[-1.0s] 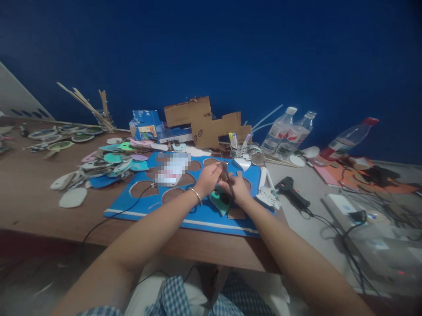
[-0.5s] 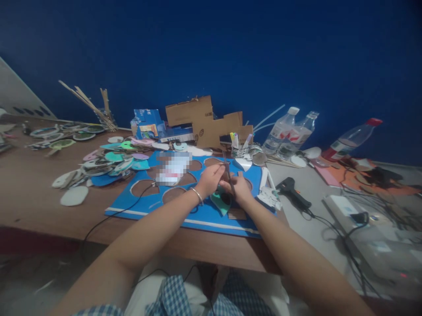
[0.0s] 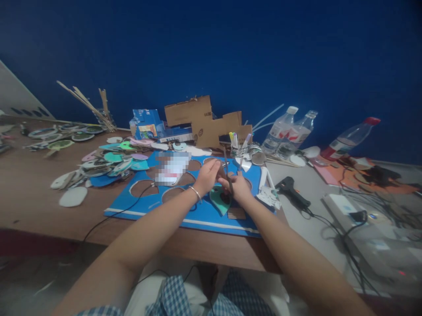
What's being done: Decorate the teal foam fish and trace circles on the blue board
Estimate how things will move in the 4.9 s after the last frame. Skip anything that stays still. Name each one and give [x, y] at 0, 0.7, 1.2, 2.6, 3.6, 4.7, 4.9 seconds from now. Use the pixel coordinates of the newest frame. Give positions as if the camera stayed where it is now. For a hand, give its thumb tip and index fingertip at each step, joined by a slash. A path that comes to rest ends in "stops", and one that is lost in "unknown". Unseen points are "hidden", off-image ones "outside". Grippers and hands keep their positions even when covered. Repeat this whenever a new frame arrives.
scissors with dark handles: [229, 181] [234, 171] [242, 163] [248, 166] [248, 165] [242, 165] [245, 166]
small brown cardboard strip: [221, 173] [214, 164] [229, 177] [233, 166] [232, 165] [226, 167] [225, 168]
left hand: [219, 161]/[217, 172] [211, 162]/[206, 155] [227, 170]/[226, 172] [218, 171]/[218, 173] [216, 173]/[216, 173] [219, 167]/[221, 163] [219, 168]/[218, 163]
right hand: [218, 180]/[226, 191] [241, 177]/[243, 178] [226, 174]/[231, 175] [233, 169]/[236, 170] [233, 169]/[235, 171] [232, 172]/[233, 171] [231, 173]/[233, 172]

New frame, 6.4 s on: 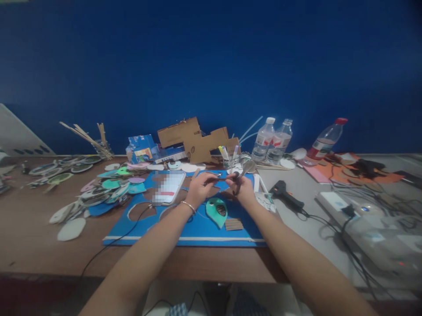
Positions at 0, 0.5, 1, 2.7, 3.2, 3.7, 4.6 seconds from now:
small brown cardboard strip: [222, 180] [222, 181] [224, 189] [226, 187] [221, 181] [223, 180] [223, 178]
left hand: [214, 182]/[217, 179] [215, 182]/[215, 179] [221, 186]/[220, 187] [222, 186]/[221, 190] [217, 180]/[213, 188] [220, 185]/[221, 177] [219, 182]/[220, 177]
right hand: [226, 181]/[228, 180] [225, 181]/[228, 182] [221, 187]/[226, 189] [223, 184]/[227, 185] [228, 180]/[231, 182] [229, 178]/[230, 180] [227, 181]/[227, 176]

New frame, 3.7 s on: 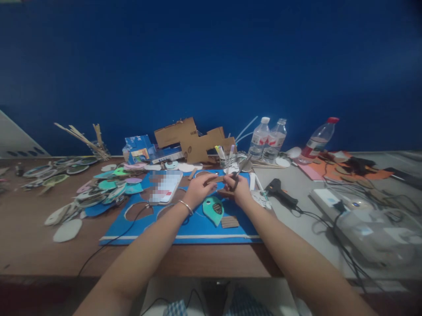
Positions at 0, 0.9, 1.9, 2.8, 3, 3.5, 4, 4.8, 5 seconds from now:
scissors with dark handles: [239, 174] [239, 175] [229, 179] [226, 179] [230, 178] [240, 175] [216, 190] stops
small brown cardboard strip: [219, 179] [219, 177] [215, 182] [212, 183] [221, 187] [226, 186] [205, 166] [210, 168] [211, 168]
left hand: [216, 184]/[218, 176] [215, 181]/[216, 176] [212, 177]/[208, 173] [213, 180]/[209, 187] [220, 191]/[218, 196] [222, 191]/[217, 199] [206, 173]/[205, 182] [210, 177]/[209, 186] [211, 177]/[208, 186]
right hand: [225, 177]/[226, 179] [223, 180]/[223, 175] [216, 188]/[219, 187] [215, 186]/[217, 187] [217, 183]/[220, 184] [225, 176]/[229, 180] [209, 195]/[217, 203] [209, 194]/[214, 202] [209, 194]/[214, 200]

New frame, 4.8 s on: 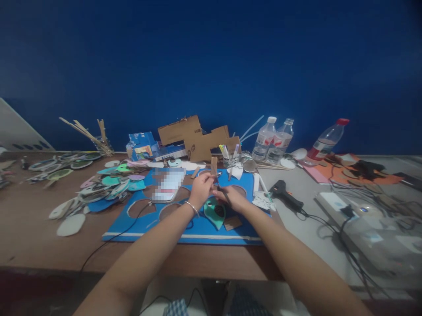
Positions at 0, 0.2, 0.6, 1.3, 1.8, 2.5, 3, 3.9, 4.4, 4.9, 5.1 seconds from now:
scissors with dark handles: [221, 190] [221, 190] [242, 174] [245, 173] [221, 190] stops
small brown cardboard strip: [214, 167] [215, 167] [225, 181] [228, 187] [214, 166] [214, 166] stops
left hand: [214, 176]/[212, 185] [215, 176]/[212, 186] [222, 185]/[215, 193] [224, 187]/[218, 196] [212, 174]/[212, 183] [213, 175]/[213, 184] [214, 176]/[213, 185] [216, 178]/[215, 186] stops
right hand: [213, 194]/[218, 201] [213, 194]/[217, 200] [228, 175]/[229, 182] [229, 175]/[232, 181] [212, 194]/[217, 201] stops

